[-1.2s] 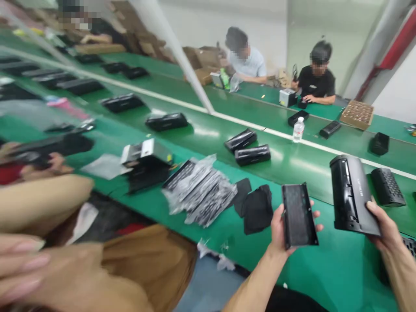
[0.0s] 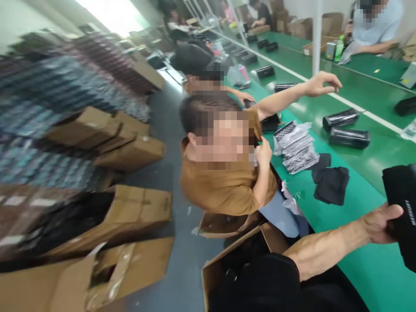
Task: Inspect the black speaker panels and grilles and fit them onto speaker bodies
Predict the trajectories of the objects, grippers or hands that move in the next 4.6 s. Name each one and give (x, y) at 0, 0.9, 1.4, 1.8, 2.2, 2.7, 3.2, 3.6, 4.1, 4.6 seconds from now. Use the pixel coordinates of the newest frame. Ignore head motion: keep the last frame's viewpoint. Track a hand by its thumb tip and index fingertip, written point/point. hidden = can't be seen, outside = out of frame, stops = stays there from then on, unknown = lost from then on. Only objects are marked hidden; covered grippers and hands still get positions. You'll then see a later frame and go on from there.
black speaker body: (403, 208) outside outside outside outside outside (401, 233) (397, 240) outside outside
black perforated speaker grille: (399, 230) (412, 227) outside (409, 222) outside outside (396, 233) (393, 242) outside outside
left hand: (393, 213)/outside (382, 192)/(385, 151) (381, 197)/(384, 169) (368, 193)/(382, 187) outside/(407, 175) (388, 206)/(380, 177) (379, 200)/(372, 200) (379, 214)/(369, 202) unknown

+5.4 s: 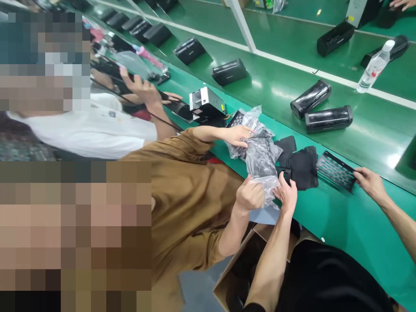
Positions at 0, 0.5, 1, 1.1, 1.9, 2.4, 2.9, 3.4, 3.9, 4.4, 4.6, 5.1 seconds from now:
black perforated speaker grille: (337, 172) (369, 181) (371, 179) (371, 179) (371, 179) (371, 179) (371, 179) (371, 179) (370, 177) (367, 182) (374, 187) (382, 209)
black perforated speaker grille: (283, 176) (326, 205) (346, 226) stops
black mesh cloth sheet: hidden hidden hidden hidden (341, 151) (373, 190) (358, 208) (365, 204) (368, 183) (367, 183) (374, 189) (382, 210)
left hand: (289, 180)/(283, 172) (311, 203)/(313, 197) (316, 200)/(318, 199) (300, 191)/(303, 190) (298, 184)/(297, 181) (312, 173)/(303, 179) (360, 207)/(351, 201) (354, 190)/(345, 195) (348, 172)/(357, 176) (354, 166)/(355, 165) (362, 170)/(354, 170) (365, 191)/(351, 186)
right hand: (352, 171)/(352, 172) (388, 186)/(386, 188) (333, 186)/(334, 191) (308, 186)/(309, 188) (353, 146)/(351, 151) (385, 193)/(380, 190) (383, 215)/(364, 207) (385, 210)/(373, 212) (389, 197)/(380, 187) (388, 185)/(386, 184) (397, 187)/(393, 190) (411, 211)/(403, 205)

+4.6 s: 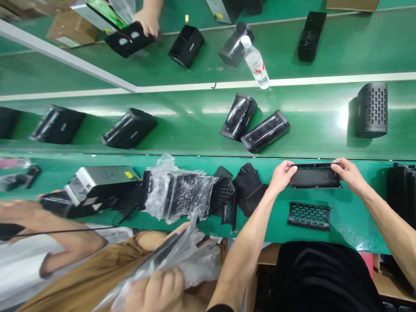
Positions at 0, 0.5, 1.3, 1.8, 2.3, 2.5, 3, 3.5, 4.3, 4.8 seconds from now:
black perforated speaker grille: (315, 175) (315, 205) (318, 213) (319, 211) (319, 211) (318, 211) (318, 210) (316, 211) (269, 222) (264, 220)
black mesh cloth sheet: (315, 177) (316, 206) (318, 214) (319, 212) (319, 212) (318, 212) (318, 211) (316, 212) (269, 222) (264, 221)
left hand: (298, 166)/(295, 167) (291, 201)/(287, 195) (292, 210)/(288, 199) (293, 210)/(289, 199) (292, 209)/(289, 198) (293, 209)/(290, 199) (291, 209)/(289, 199) (272, 197)/(288, 202) (252, 206)/(277, 204) (244, 210)/(281, 208)
right hand: (331, 166)/(331, 167) (335, 195)/(334, 187) (338, 202)/(336, 190) (338, 201)/(336, 188) (339, 201)/(336, 189) (337, 201)/(336, 188) (336, 200)/(334, 188) (337, 193)/(331, 187) unknown

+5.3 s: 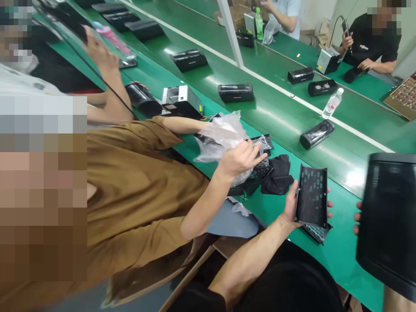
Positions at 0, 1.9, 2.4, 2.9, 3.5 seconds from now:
black perforated speaker grille: (312, 196) (350, 194) (341, 197) (337, 197) (331, 197)
black speaker body: (389, 221) (360, 182) (378, 186) (357, 189) (343, 186)
left hand: (296, 178)/(328, 190) (332, 178)/(341, 139) (329, 173)/(342, 169) (336, 195)/(328, 156) (320, 182)/(314, 157)
right hand: (397, 225)/(374, 196) (375, 213)/(393, 184) (345, 208)/(359, 178) (364, 211)/(384, 174) (366, 211)/(376, 181)

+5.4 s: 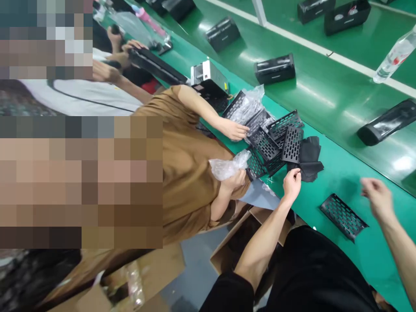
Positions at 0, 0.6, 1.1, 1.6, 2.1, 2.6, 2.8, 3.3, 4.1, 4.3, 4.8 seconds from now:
black perforated speaker grille: (343, 216) (343, 216) (343, 216) (343, 216) (343, 216) (343, 216) (343, 216) (341, 215) (342, 215) (347, 218) (370, 221)
black mesh cloth sheet: hidden hidden (312, 166) (393, 155) (366, 204) (355, 211) (352, 212) (338, 213) (340, 217) (345, 219) (367, 221)
left hand: (297, 175)/(300, 171) (301, 176)/(303, 172) (302, 174)/(302, 170) (300, 172)/(300, 169) (360, 198)/(354, 195) (345, 204)/(337, 204) (340, 200)/(332, 204) (318, 202)/(329, 202) (330, 199)/(334, 193) (337, 201)/(336, 200) (359, 206)/(350, 194)
right hand: (344, 178)/(350, 177) (323, 163)/(327, 172) (315, 164)/(318, 168) (412, 153)/(414, 162) (397, 212)/(382, 210) (374, 218)/(363, 220) (373, 220)/(362, 223) (358, 240)/(354, 227) (353, 222)/(358, 217) (362, 221)/(363, 222) (394, 229)/(390, 218)

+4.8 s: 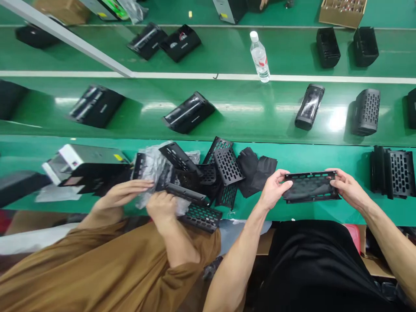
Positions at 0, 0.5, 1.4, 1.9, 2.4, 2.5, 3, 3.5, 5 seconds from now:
black perforated speaker grille: (311, 187) (313, 187) (317, 186) (318, 185) (319, 186) (319, 186) (317, 185) (317, 183) (280, 179)
black speaker body: (309, 107) (309, 107) (309, 107) (309, 107) (309, 107) (309, 107) (309, 107) (309, 107) (327, 110)
black mesh cloth sheet: (311, 188) (313, 188) (317, 187) (317, 186) (319, 187) (319, 187) (317, 186) (317, 184) (280, 179)
left hand: (295, 183)/(290, 176) (293, 179)/(290, 175) (293, 188)/(291, 175) (296, 190)/(293, 173) (298, 196)/(294, 174) (298, 196)/(293, 174) (296, 194)/(292, 173) (295, 192)/(292, 172) (269, 163)/(293, 164)
right hand: (327, 180)/(326, 173) (332, 175)/(328, 171) (335, 175)/(335, 174) (338, 175)/(337, 173) (340, 175)/(336, 169) (340, 175)/(336, 168) (337, 175)/(333, 168) (337, 175)/(334, 170) (327, 102)/(325, 107)

